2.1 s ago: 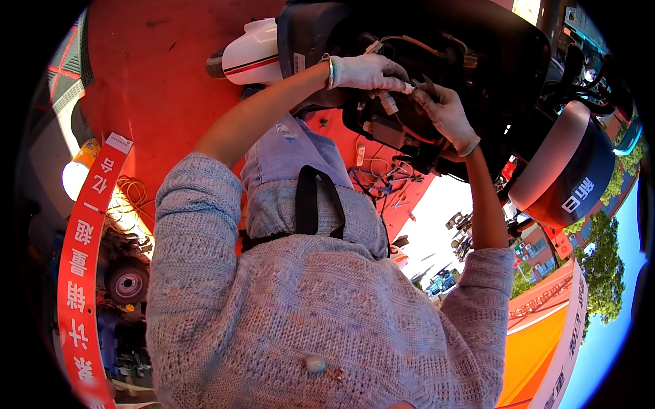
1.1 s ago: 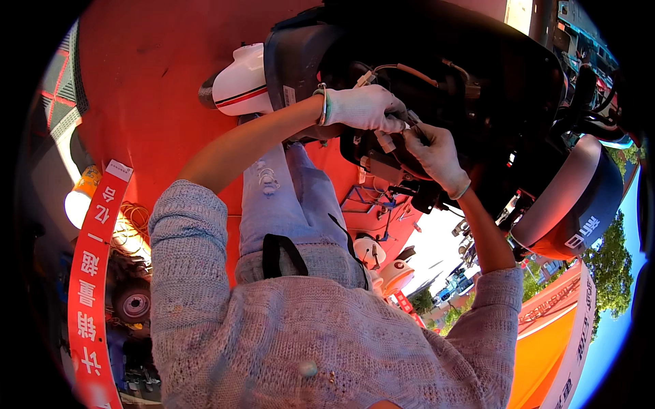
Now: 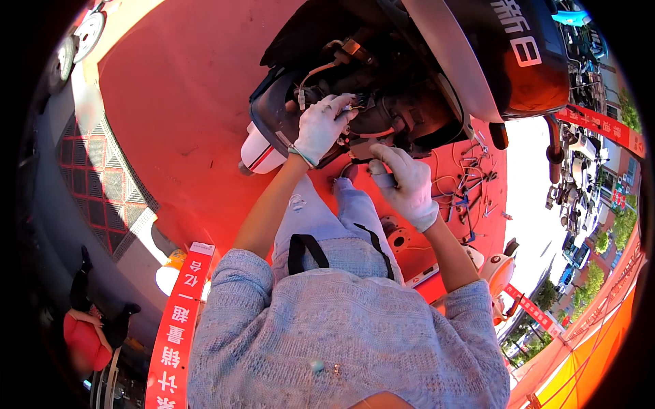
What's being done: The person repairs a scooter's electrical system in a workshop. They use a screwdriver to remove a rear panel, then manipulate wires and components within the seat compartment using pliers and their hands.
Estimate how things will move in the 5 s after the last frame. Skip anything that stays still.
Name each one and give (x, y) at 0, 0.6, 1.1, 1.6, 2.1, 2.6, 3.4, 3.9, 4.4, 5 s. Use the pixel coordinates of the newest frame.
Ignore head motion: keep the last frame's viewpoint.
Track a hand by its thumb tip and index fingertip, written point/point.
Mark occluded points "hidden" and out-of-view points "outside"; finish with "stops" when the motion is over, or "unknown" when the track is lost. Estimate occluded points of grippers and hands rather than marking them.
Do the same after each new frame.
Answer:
black brake lever with cable: hidden hidden hidden hidden hidden hidden hidden (477, 184) (471, 168) (466, 173)
small dark-handled screwdriver: (366, 161) (448, 184) (439, 174) (436, 184) (468, 156) (470, 141) hidden hidden (513, 156) (516, 163)
left hand: (355, 114)/(353, 100) (349, 99)/(341, 94) (348, 88)/(339, 83) (353, 83)/(337, 77) (356, 97)/(345, 89) (351, 99)/(338, 95) (353, 103)/(338, 97) (352, 92)/(343, 85) (348, 100)/(343, 96) (362, 98)/(357, 92)
right hand: (376, 167)/(377, 146) (456, 179)/(448, 175) (440, 178)/(436, 176) (436, 186)/(430, 184) (469, 158)/(461, 155) (468, 140)/(462, 133) (466, 129)/(456, 132) (496, 144)/(488, 147) (500, 149)/(492, 154) (505, 157)/(495, 162)

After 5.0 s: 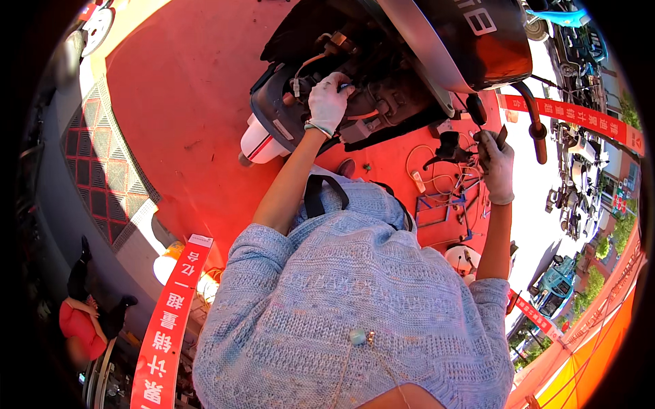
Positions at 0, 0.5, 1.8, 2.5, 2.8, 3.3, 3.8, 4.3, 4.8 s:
black brake lever with cable: (449, 150) (455, 147) (459, 157) (448, 153) (418, 147) (412, 148) (414, 146) (417, 145) (445, 138)
small dark-handled screwdriver: (497, 138) (511, 143) (523, 150) (491, 153) (479, 148) (465, 138) (473, 142) (472, 127) (484, 130)
white wire plug: hidden (351, 88) (352, 88) hidden hidden hidden hidden hidden (339, 97)
left hand: (350, 86)/(346, 80) (347, 89)/(343, 84) (350, 92)/(343, 86) (349, 78)/(352, 73) (349, 77)/(352, 72) (350, 76)/(348, 74) (357, 96)/(346, 87) (331, 105)/(324, 99) (342, 116)/(334, 107)
right hand: (486, 133)/(477, 139) (496, 136)/(485, 140) (504, 147)/(497, 148) (479, 150)/(469, 151) (462, 146)/(452, 149) (449, 139)/(441, 147) (458, 138)/(450, 148) (460, 120)/(454, 141) (502, 118)/(502, 128)

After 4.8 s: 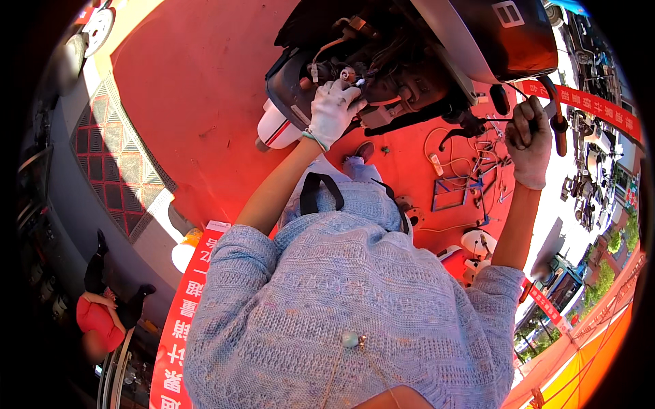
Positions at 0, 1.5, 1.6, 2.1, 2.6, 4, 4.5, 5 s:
black brake lever with cable: (468, 125) (442, 118) stops
white wire socket with black sleeve: (348, 75) (352, 70) (352, 70) (353, 68) hidden (355, 74) (355, 60) (355, 73)
left hand: (364, 101)/(356, 92) (352, 67)/(357, 63) (353, 66)/(358, 63) (358, 67)/(360, 62) (357, 68)/(361, 64) (359, 81)/(361, 63) (365, 57)/(357, 57) (358, 71)/(363, 63)
right hand: (526, 109)/(526, 120) (362, 86)/(369, 91) (359, 88)/(369, 90) (360, 84)/(360, 85) (357, 73)/(363, 86) (361, 89)/(368, 90) stops

